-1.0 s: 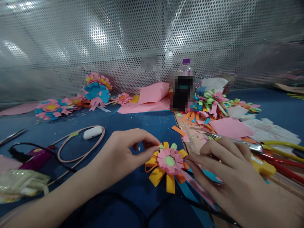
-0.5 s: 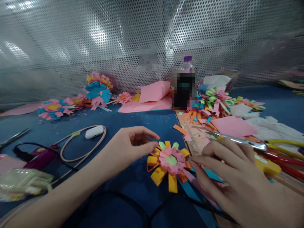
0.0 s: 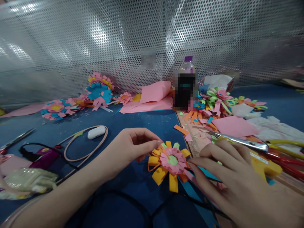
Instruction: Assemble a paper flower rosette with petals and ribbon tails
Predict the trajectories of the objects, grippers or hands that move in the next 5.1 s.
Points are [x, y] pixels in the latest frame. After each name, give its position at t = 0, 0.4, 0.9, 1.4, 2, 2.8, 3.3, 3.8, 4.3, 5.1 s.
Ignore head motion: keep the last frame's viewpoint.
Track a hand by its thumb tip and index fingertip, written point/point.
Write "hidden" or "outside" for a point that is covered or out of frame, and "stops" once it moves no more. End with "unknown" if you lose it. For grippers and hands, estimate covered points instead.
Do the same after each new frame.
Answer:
small pink paper scrap: hidden hidden hidden hidden hidden [160, 153] [114, 78] [129, 117] hidden hidden
left hand: [162, 143]/[161, 145] [159, 140]/[162, 140] [162, 150]/[163, 145] [166, 153]/[165, 147] [162, 152]/[158, 159] [161, 152]/[155, 160] [133, 98]/[132, 110] [132, 122]/[127, 127] [150, 166]/[143, 180] [156, 182]/[157, 176]
right hand: [199, 164]/[190, 169] [199, 164]/[189, 168] [194, 165]/[188, 167] [168, 148]/[166, 150] [174, 152]/[171, 158] [171, 151]/[168, 152] [219, 148]/[208, 152] [207, 164]/[203, 168] [174, 171]/[174, 168] [176, 172]/[175, 169]

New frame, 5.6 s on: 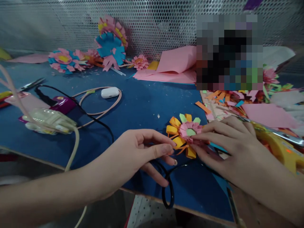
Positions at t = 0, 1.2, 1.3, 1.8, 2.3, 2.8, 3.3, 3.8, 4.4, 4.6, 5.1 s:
left hand: [174, 146]/[175, 149] [182, 144]/[183, 144] [183, 144]/[184, 144] [185, 144]/[184, 144] [188, 144]/[187, 148] [190, 139]/[188, 143] [193, 146]/[191, 140] [192, 148]/[192, 145] [194, 151]/[193, 150] [194, 151]/[193, 150] [192, 143]/[190, 144]
right hand: [194, 142]/[193, 140] [197, 139]/[201, 146] [198, 139]/[201, 146] [198, 139]/[201, 148] [197, 139]/[197, 145] [195, 139]/[195, 142] stops

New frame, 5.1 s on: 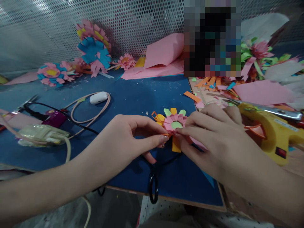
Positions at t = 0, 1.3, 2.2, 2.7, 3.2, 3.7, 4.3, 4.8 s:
left hand: [171, 137]/[171, 138] [167, 140]/[170, 139] [164, 141]/[163, 143] [166, 139]/[163, 145] [165, 138]/[163, 146] [167, 140]/[164, 143] [165, 139]/[160, 146] [169, 138]/[165, 142]
right hand: [182, 133]/[181, 137] [180, 134]/[181, 137] [180, 135]/[177, 135] [179, 135]/[178, 136] [179, 134]/[177, 135] [179, 135]/[176, 135] [179, 134]/[175, 134] [178, 134]/[178, 136]

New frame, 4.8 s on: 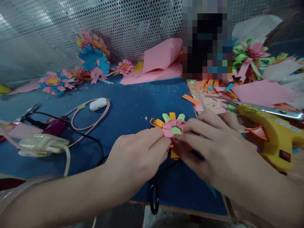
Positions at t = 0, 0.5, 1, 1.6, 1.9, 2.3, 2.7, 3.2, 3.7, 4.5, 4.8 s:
pink and yellow paper rosette with green center and ribbon tails: [175, 132] [174, 133] [173, 133] [173, 134] [173, 134] [172, 134] [173, 133] [173, 129] [179, 110] [173, 109] [175, 116]
left hand: [168, 145]/[165, 147] [163, 153]/[162, 152] [163, 152]/[160, 155] [157, 152]/[159, 153] [157, 154]/[161, 152] [158, 155]/[162, 152] [159, 150]/[162, 150] [161, 153]/[160, 135] [171, 89]/[178, 104] [170, 116]/[172, 112] [174, 119]/[181, 116]
right hand: [178, 140]/[178, 142] [178, 143]/[176, 142] [178, 146]/[177, 146] [179, 148]/[172, 145] [178, 148]/[172, 146] [177, 147]/[172, 146] [178, 146]/[177, 149] [179, 137]/[175, 140] [203, 132]/[183, 126] [207, 127]/[195, 119] [210, 131]/[197, 131]

